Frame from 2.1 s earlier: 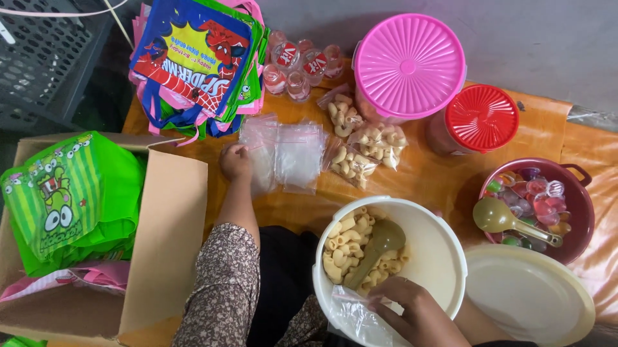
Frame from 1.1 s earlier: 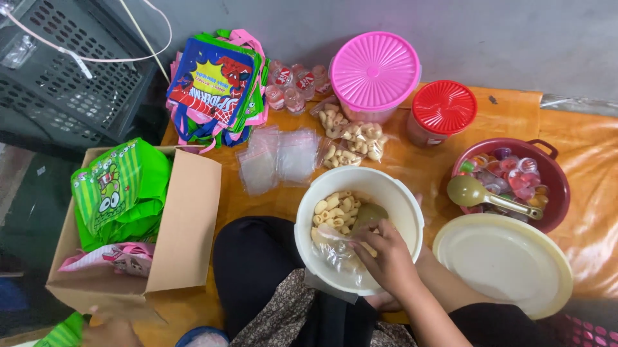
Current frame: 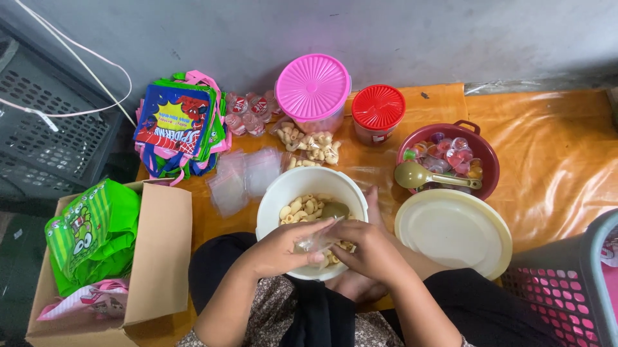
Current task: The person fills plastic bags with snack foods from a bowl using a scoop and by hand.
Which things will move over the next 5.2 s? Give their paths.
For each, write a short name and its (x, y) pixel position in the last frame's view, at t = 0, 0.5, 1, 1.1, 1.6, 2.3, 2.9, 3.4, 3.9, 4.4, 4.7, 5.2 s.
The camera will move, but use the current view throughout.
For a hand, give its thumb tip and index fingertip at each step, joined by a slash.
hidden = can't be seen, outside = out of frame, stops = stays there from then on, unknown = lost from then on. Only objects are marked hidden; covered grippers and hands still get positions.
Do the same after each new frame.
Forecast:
small clear plastic bag: (317, 242) (320, 237) (298, 208) (298, 208) (294, 219) (294, 220) (296, 213) (303, 227) (302, 207) (287, 202) (283, 199) (286, 203)
olive green plastic scoop: (333, 212) (333, 212) (333, 212) (333, 212) (333, 212) (333, 212) (333, 212) (333, 212) (333, 212) (334, 225) (330, 205) (319, 233)
left hand: (326, 254)/(334, 221) (318, 273)/(334, 205) (314, 226)/(308, 185) (316, 228)/(307, 179) (304, 236)/(315, 202) (303, 233)/(319, 210) (302, 230)/(316, 197) (303, 246)/(322, 221) (311, 221)/(310, 196) (301, 205)/(284, 181) (295, 197)/(276, 174) (295, 200)/(278, 176)
right hand: (330, 250)/(319, 239) (317, 260)/(311, 257) (329, 233)/(328, 217) (320, 240)/(319, 225) (307, 226)/(294, 219) (298, 208)/(293, 200) (304, 215)/(302, 213) (305, 252)/(309, 244) (311, 210)/(315, 210) (326, 262)/(316, 254) (314, 231)/(317, 226) (311, 228)/(329, 234)

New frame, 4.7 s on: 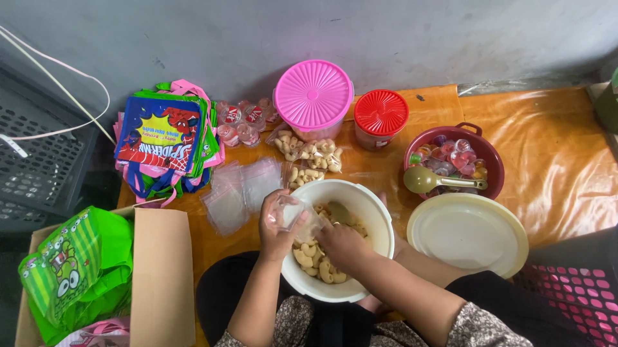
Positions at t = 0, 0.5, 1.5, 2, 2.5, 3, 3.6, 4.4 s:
small clear plastic bag: (297, 218) (300, 222) (313, 220) (311, 219) (306, 215) (305, 214) (307, 216) (312, 219)
olive green plastic scoop: (338, 217) (331, 250) (403, 216) (379, 232) (379, 242) (380, 247) (385, 229) (357, 228)
left hand: (310, 215)/(288, 192) (310, 218)/(289, 193) (328, 230)/(315, 199) (330, 230)/(316, 198) (325, 227)/(310, 195) (323, 224)/(308, 194) (322, 226)/(309, 196) (329, 231)/(315, 203)
right hand: (328, 246)/(330, 241) (325, 244)/(343, 247) (432, 208)/(413, 212) (377, 236)/(371, 227) (332, 238)/(349, 243) (390, 217)/(383, 231) (429, 197)/(413, 209) (405, 238)/(394, 233)

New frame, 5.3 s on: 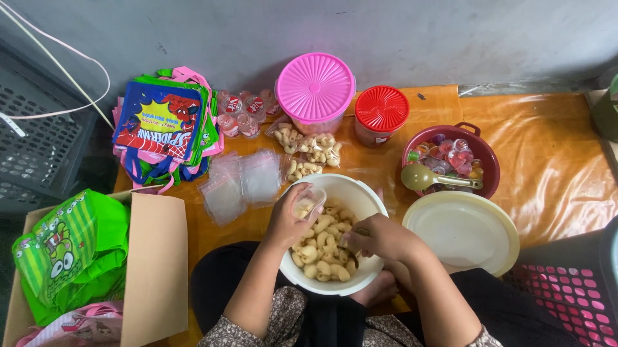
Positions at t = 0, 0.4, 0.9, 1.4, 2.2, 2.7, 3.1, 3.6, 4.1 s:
olive green plastic scoop: (355, 253) (375, 232) (380, 225) (391, 206) (374, 231) (363, 246) (374, 226) (382, 221) (393, 199)
left hand: (321, 209)/(312, 185) (319, 209)/(307, 183) (320, 211)/(309, 185) (327, 221)/(314, 186) (321, 215)/(312, 186) (322, 214)/(312, 185) (322, 214)/(311, 186) (323, 214)/(311, 186) (326, 220)/(314, 187)
right hand: (349, 235)/(356, 244) (410, 203)/(399, 217) (422, 193)/(409, 207) (448, 194)/(429, 204) (338, 227)/(345, 232) (378, 222)/(376, 239) (420, 203)/(408, 219) (433, 197)/(418, 213) (453, 195)/(431, 207)

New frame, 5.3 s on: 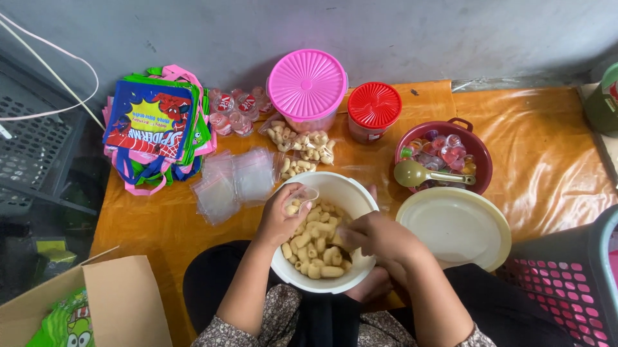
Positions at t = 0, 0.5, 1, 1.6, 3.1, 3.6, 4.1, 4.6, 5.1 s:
olive green plastic scoop: hidden (369, 228) (329, 205) (333, 208) (376, 206) (364, 203) (327, 207) (344, 245) (367, 216)
left hand: (311, 205)/(306, 188) (311, 208)/(303, 186) (309, 206)/(297, 182) (312, 209)/(301, 183) (317, 214)/(304, 184) (320, 222)/(307, 184) (316, 211)/(301, 184) stops
right hand: (345, 232)/(351, 242) (411, 197)/(401, 213) (339, 222)/(332, 216) (330, 223)/(337, 232) (431, 182)/(412, 191) (406, 229)/(389, 220) (319, 225)/(327, 222) (335, 227)/(341, 238) (407, 189)/(396, 200)

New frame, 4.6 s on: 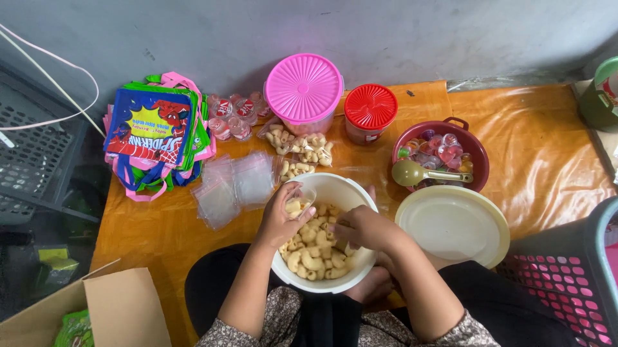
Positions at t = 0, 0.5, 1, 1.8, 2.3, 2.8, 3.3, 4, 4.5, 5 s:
olive green plastic scoop: (343, 245) (365, 216) (372, 205) (325, 199) (343, 216) (358, 231) (371, 210) (351, 197) (322, 206) (343, 216)
left hand: (314, 211)/(300, 185) (313, 212)/(299, 186) (315, 217)/(301, 186) (308, 203)/(303, 187) (304, 200)/(303, 193) (312, 205)/(305, 192) (312, 207)/(303, 192) (319, 223)/(297, 182) (303, 200)/(303, 189) (315, 209)/(306, 198)
right hand: (334, 227)/(340, 238) (403, 188)/(393, 200) (424, 180)/(408, 191) (332, 214)/(335, 212) (319, 227)/(335, 232) (374, 202)/(370, 217) (414, 182)/(402, 195) (395, 220)/(383, 219) (320, 220)/(331, 219) (326, 229)/(337, 240)

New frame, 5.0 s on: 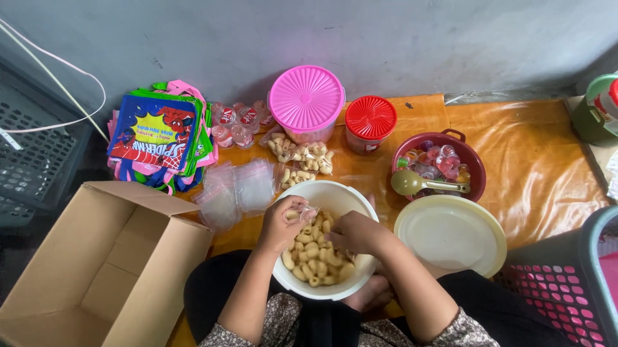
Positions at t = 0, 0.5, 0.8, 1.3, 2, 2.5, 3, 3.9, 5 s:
olive green plastic scoop: (345, 222) (362, 231) (370, 217) (377, 201) (332, 211) (348, 219) (362, 226) (362, 202) hidden
left hand: (318, 215)/(309, 204) (311, 215)/(298, 190) (313, 215)/(299, 190) (318, 226)/(301, 193) (313, 214)/(303, 192) (317, 216)/(307, 198) (315, 216)/(304, 196) (320, 227)/(303, 191) (314, 215)/(302, 186)
right hand: (329, 235)/(339, 246) (395, 201)/(387, 214) (410, 193)/(398, 204) (427, 193)/(411, 201) (339, 228)/(340, 225) (328, 243)/(340, 251) (395, 201)/(387, 214) (407, 208)/(394, 219) (330, 241)/(341, 250)

